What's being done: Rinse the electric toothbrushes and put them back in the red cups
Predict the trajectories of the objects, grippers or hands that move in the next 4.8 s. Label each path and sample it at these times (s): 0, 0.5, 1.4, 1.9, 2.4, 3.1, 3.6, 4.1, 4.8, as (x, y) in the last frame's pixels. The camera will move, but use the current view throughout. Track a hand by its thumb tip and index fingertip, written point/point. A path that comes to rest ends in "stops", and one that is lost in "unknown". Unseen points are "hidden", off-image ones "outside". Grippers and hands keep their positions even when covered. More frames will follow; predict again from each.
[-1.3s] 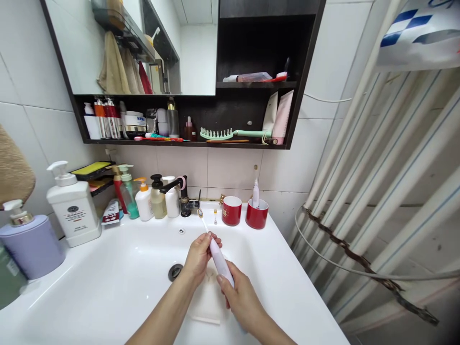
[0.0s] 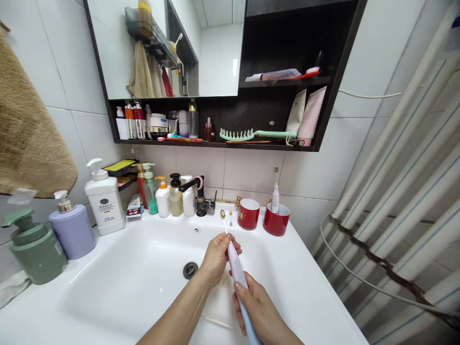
pink and blue electric toothbrush: (240, 283) (238, 281) (257, 187) (254, 192) (252, 197) stops
pink electric toothbrush with cartoon print: (275, 200) (275, 200) (275, 200) (275, 200) (275, 200) (275, 200) (275, 200) (275, 200) (244, 248)
red cup with gold handle: (276, 219) (276, 219) (276, 219) (276, 219) (276, 219) (276, 219) (276, 219) (279, 222) (231, 284)
white toothbrush head: (224, 220) (221, 222) (261, 162) (260, 168) (259, 174) stops
white toothbrush head: (276, 174) (276, 174) (276, 174) (276, 174) (276, 174) (276, 174) (276, 174) (276, 174) (255, 219)
left hand: (231, 234)/(233, 240) (228, 232)/(230, 238) (248, 262)/(251, 260) (248, 261)/(250, 258) (239, 252)/(233, 234) (230, 187)/(236, 180) (219, 195)/(235, 227) (222, 236)/(231, 259) (246, 258)/(243, 240)
right hand: (235, 279)/(229, 280) (234, 281)/(230, 285) (252, 188)/(252, 187) unknown

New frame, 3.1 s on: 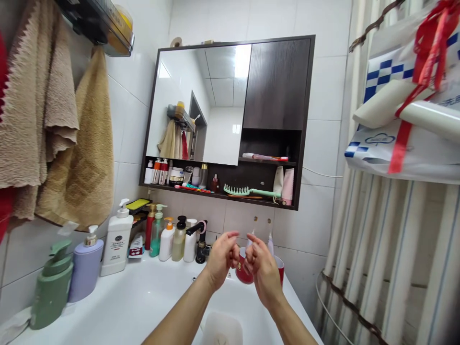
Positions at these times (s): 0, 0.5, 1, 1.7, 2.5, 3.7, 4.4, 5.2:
pink electric toothbrush with cartoon print: (270, 246) (270, 246) (270, 246) (241, 300) (225, 310) (216, 326) (224, 313) (223, 316)
red cup with gold handle: (278, 271) (278, 271) (273, 274) outside (229, 327) stops
white toothbrush head: (228, 267) (228, 267) (228, 267) (228, 267) (228, 267) (228, 267) (228, 267) (214, 263)
white toothbrush head: (270, 226) (270, 226) (270, 226) (251, 269) (208, 252) (199, 273) hidden hidden
left hand: (234, 237)/(237, 231) (224, 242)/(236, 270) (224, 282)/(230, 308) (243, 308)/(241, 289) (221, 281)/(219, 283) (205, 279)/(206, 281) unknown
right hand: (253, 243)/(247, 235) (254, 246)/(253, 268) (272, 272)/(275, 275) (233, 344)/(229, 336) (228, 318)/(225, 306) (217, 334)/(213, 340) (225, 329)/(220, 322) unknown

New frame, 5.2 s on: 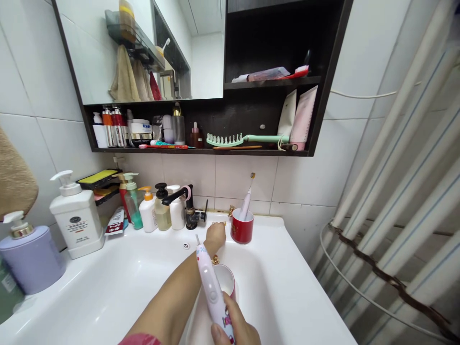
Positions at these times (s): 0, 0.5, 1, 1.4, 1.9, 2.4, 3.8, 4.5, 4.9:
pink electric toothbrush with cartoon print: (209, 300) (208, 303) (206, 303) (208, 304) (207, 305) (208, 305) (242, 255) (280, 216) (274, 211)
red cup with gold handle: (225, 284) (225, 284) (225, 284) (225, 284) (225, 284) (225, 284) (242, 291) (278, 243) (273, 238)
white toothbrush head: (200, 233) (181, 235) (177, 236) (185, 238) (186, 237) (187, 234) (241, 216) (285, 187) (276, 184)
left hand: (224, 236)/(226, 230) (191, 240)/(192, 246) (189, 244)/(185, 253) (199, 250)/(192, 260) (197, 247)/(199, 259) (198, 247)/(201, 257) (233, 304)/(234, 295) (268, 238)/(271, 229) (240, 232)/(241, 229)

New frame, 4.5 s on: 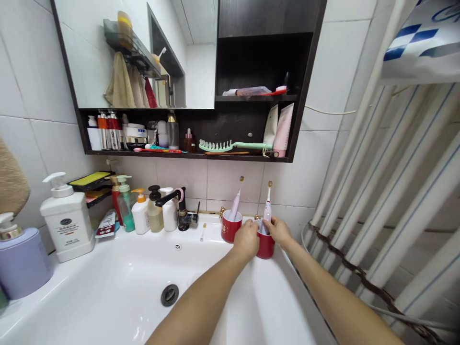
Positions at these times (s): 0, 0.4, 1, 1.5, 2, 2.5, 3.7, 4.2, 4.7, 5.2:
pink and blue electric toothbrush: (234, 208) (234, 208) (217, 254) (222, 305) (208, 285) (203, 308) (208, 303) (205, 291) (204, 293) (209, 291)
pink electric toothbrush with cartoon print: (266, 216) (261, 211) (255, 213) stops
red cup with gold emblem: (231, 227) (233, 231) (211, 290) (205, 297) (202, 293) stops
white toothbrush head: (241, 184) (241, 184) (225, 220) (200, 221) (186, 238) (183, 239) (187, 238) (199, 234) (208, 232) (208, 232)
white toothbrush head: (270, 190) (262, 187) (255, 187) stops
left hand: (254, 236)/(257, 228) (229, 231)/(231, 228) (204, 299)/(209, 292) (197, 288)/(201, 275) (193, 249)/(198, 258) (189, 248)/(191, 258) (191, 248)/(193, 253) unknown
right hand: (261, 220)/(260, 219) (260, 213)/(259, 211) (209, 256)/(211, 258) (211, 274)/(204, 282) (199, 298)/(198, 293) (194, 294)/(193, 315) (197, 299)/(196, 313) (199, 299)/(196, 293) (199, 300)/(195, 293) (203, 296)/(200, 293)

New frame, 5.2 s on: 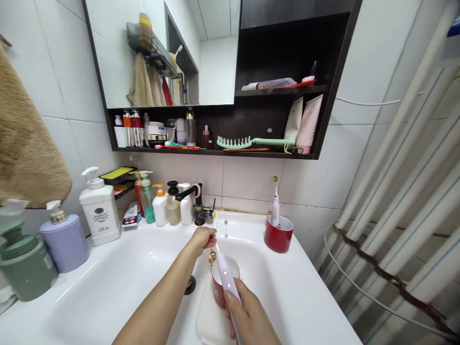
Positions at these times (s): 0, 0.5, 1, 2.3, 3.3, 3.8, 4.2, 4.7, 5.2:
pink and blue electric toothbrush: (228, 285) (224, 292) (226, 292) (229, 290) (231, 294) (231, 295) (231, 298) (230, 299) (231, 239)
white toothbrush head: (214, 220) (201, 234) (207, 231) (212, 226) (215, 227) (216, 228) (216, 227) (216, 227) (247, 190)
left hand: (216, 232)/(215, 233) (212, 239)/(209, 244) (217, 242)/(213, 251) (219, 238)/(223, 248) (222, 241)/(227, 251) (224, 242)/(228, 253) (223, 242)/(227, 253) (223, 242)/(227, 251) (218, 288)/(220, 273)
right hand: (224, 288)/(220, 285) (219, 291)/(216, 298) (221, 291)/(217, 298) (222, 288)/(219, 291) (223, 286)/(219, 284) (224, 285)/(223, 295) (226, 284)/(222, 303) (225, 284)/(220, 302) (229, 233)/(230, 231)

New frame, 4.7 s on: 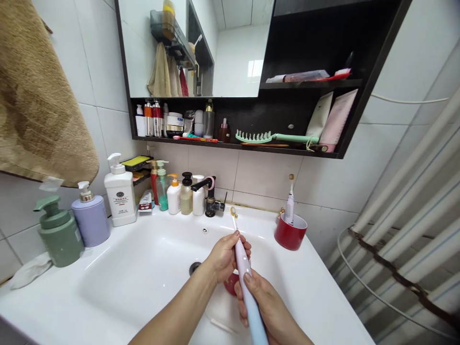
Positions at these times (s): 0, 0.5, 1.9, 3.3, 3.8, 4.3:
pink and blue electric toothbrush: (247, 285) (247, 231) hidden (261, 203) stops
pink electric toothbrush with cartoon print: (289, 209) (289, 209) (289, 209) (289, 209) (299, 220) (252, 259)
red cup with gold emblem: (232, 282) (233, 279) (263, 223) (258, 223) stops
red cup with gold handle: (290, 232) (290, 232) (290, 232) (295, 235) (296, 242) (246, 287)
white toothbrush head: (292, 183) (292, 183) (292, 183) (292, 183) (307, 188) (263, 217)
white toothbrush head: (234, 218) (267, 185) hidden (265, 177) stops
left hand: (242, 232)/(244, 241) (233, 275)/(235, 261) (262, 225)/(261, 215) (246, 251)/(248, 272) (235, 265)/(233, 274) (233, 273)/(231, 256)
right hand: (245, 270)/(238, 286) (247, 224)/(247, 223) unknown

